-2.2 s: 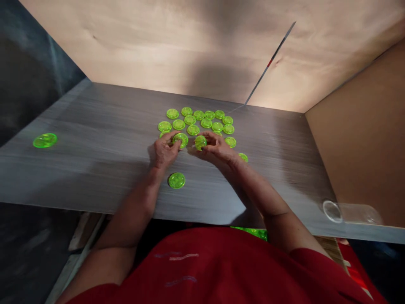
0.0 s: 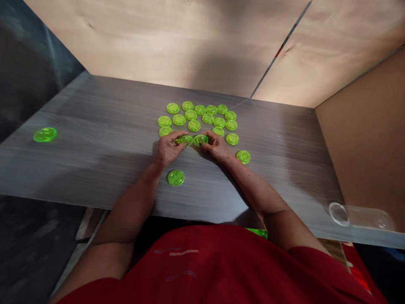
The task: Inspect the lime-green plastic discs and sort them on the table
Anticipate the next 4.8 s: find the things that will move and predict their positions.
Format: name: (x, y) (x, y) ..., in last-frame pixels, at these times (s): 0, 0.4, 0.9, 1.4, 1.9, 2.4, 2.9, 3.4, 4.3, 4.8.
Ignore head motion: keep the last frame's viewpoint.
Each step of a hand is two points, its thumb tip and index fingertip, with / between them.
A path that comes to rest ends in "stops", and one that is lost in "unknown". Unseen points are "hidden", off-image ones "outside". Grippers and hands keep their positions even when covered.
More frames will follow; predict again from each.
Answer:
lime-green plastic disc: (201, 140) (201, 139) (201, 139) (202, 139) (183, 145) (190, 141) stops
left hand: (190, 142)/(188, 135) (190, 142)/(189, 134) (190, 142)/(187, 134) (183, 142)/(185, 135) (183, 145)/(179, 140) (185, 143)/(185, 141) stops
right hand: (195, 144)/(200, 140) (198, 145)/(200, 139) (199, 144)/(201, 141) (201, 143)/(201, 138) (194, 146)/(191, 137) (193, 147)/(193, 144) (192, 148)/(188, 143) (190, 148)/(186, 144) (190, 148)/(190, 147) (186, 148)/(186, 145)

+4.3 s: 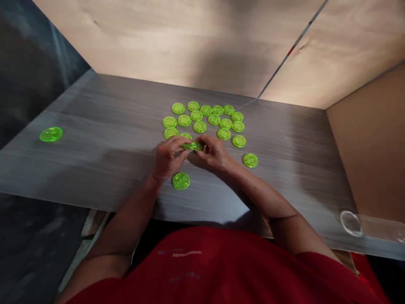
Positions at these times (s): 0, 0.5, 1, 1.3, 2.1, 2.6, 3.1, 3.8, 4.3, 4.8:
lime-green plastic disc: (193, 146) (192, 146) (192, 144) (193, 142) (190, 147) (187, 145) (187, 144) (186, 142) stops
left hand: (192, 148)/(192, 143) (191, 148)/(192, 144) (191, 148)/(191, 142) (189, 148)/(192, 140) (197, 158)/(194, 141) (194, 155)/(190, 138) (193, 153)/(189, 138) (189, 151)/(186, 135) (189, 150)/(186, 135) (186, 149)/(183, 133)
right hand: (195, 151)/(196, 150) (191, 150)/(192, 147) (188, 148)/(195, 141) (185, 147)/(199, 139) (190, 152)/(191, 142) (194, 149)/(192, 137) (198, 145)/(195, 135) (202, 142)/(197, 133) (201, 143)/(196, 132) (206, 141)/(198, 131)

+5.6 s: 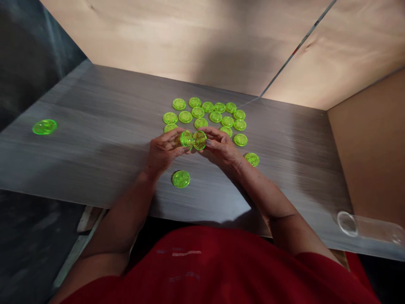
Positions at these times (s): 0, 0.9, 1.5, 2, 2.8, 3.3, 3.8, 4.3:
lime-green plastic disc: (186, 139) (191, 144) (191, 145) (191, 145) (189, 144) (196, 144) (193, 141) (192, 142)
lime-green plastic disc: (199, 140) (196, 144) (195, 145) (195, 145) (191, 144) (198, 145) (194, 141) (193, 142)
left hand: (190, 149)/(185, 131) (198, 154)/(193, 139) (198, 154)/(194, 140) (198, 154)/(194, 139) (193, 151)/(192, 139) (190, 151)/(196, 139) (196, 150)/(195, 137) (193, 149)/(192, 137)
right hand: (205, 142)/(198, 131) (194, 151)/(193, 138) (195, 150)/(192, 139) (193, 151)/(191, 140) (187, 149)/(194, 146) (189, 146)/(196, 151) (188, 144)/(202, 149) (185, 146)/(199, 149)

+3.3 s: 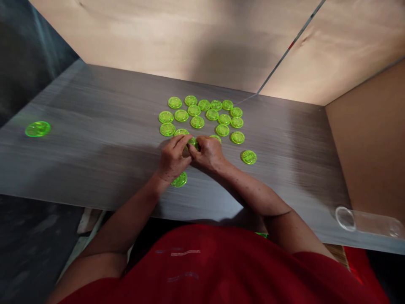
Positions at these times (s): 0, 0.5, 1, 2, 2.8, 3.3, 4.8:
lime-green plastic disc: (193, 143) (189, 140) (188, 140) (189, 147) (189, 144) (186, 141) (176, 148)
lime-green plastic disc: (194, 144) (190, 140) (190, 140) (191, 147) (191, 143) (195, 138) (202, 139)
left hand: (187, 150)/(193, 138) (192, 149)/(191, 136) (190, 147)/(188, 135) (194, 145)/(192, 144) (192, 144)/(192, 134) (184, 137)/(189, 137) (174, 144)/(186, 141)
right hand: (185, 144)/(193, 150) (184, 142)/(198, 148) (181, 145)/(196, 147) (185, 149)/(194, 154) (183, 154)/(188, 140) (192, 150)/(192, 132) (209, 147)/(196, 127)

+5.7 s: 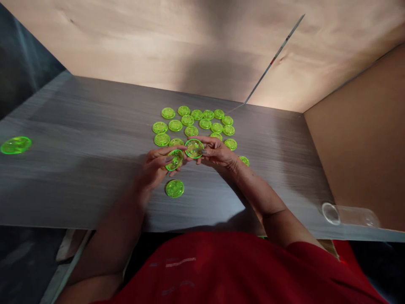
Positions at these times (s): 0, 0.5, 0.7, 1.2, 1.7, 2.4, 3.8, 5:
lime-green plastic disc: (194, 149) (194, 149) (195, 149) (197, 148) (196, 148) (195, 148) (196, 194) (196, 194)
left hand: (174, 157)/(185, 151) (176, 157)/(185, 151) (178, 157)/(185, 153) (164, 145)/(180, 144) (167, 142)/(182, 143) (166, 142)/(180, 145) (180, 137)/(188, 152) (180, 138)/(189, 149)
right hand: (203, 152)/(186, 140) (203, 153)/(187, 140) (203, 154)/(188, 141) (204, 151)/(190, 141) (203, 152)/(192, 140) (202, 153)/(190, 141) (182, 164)/(189, 170) (182, 160)/(185, 163)

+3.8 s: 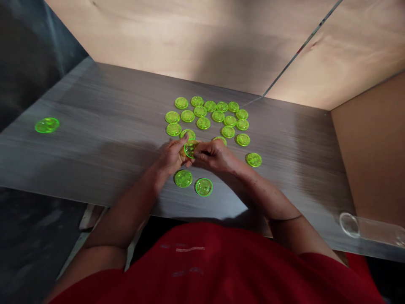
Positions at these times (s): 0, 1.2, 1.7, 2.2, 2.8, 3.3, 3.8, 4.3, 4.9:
lime-green plastic disc: (190, 150) (189, 148) (196, 154) (197, 153) (191, 145) (179, 144) (175, 146) (184, 179) (188, 132)
lime-green plastic disc: (183, 178) (183, 178) (183, 178) (183, 178) (183, 178) (183, 178) (183, 178) (178, 154) (172, 128)
left hand: (192, 128)/(199, 144) (192, 129)/(200, 141) (198, 138)/(202, 150) (198, 140)/(196, 155) (194, 145)/(199, 144) (175, 134)/(187, 136) (177, 140)/(185, 138) (192, 183)/(200, 174) (195, 139)/(198, 133)
right hand: (192, 155)/(199, 162) (192, 152)/(195, 154) (197, 145)/(193, 146) (196, 147)/(193, 149) (208, 134)/(205, 136) (271, 141)/(269, 143) (279, 143)/(275, 149) (281, 148)/(279, 151) (280, 146)/(281, 150)

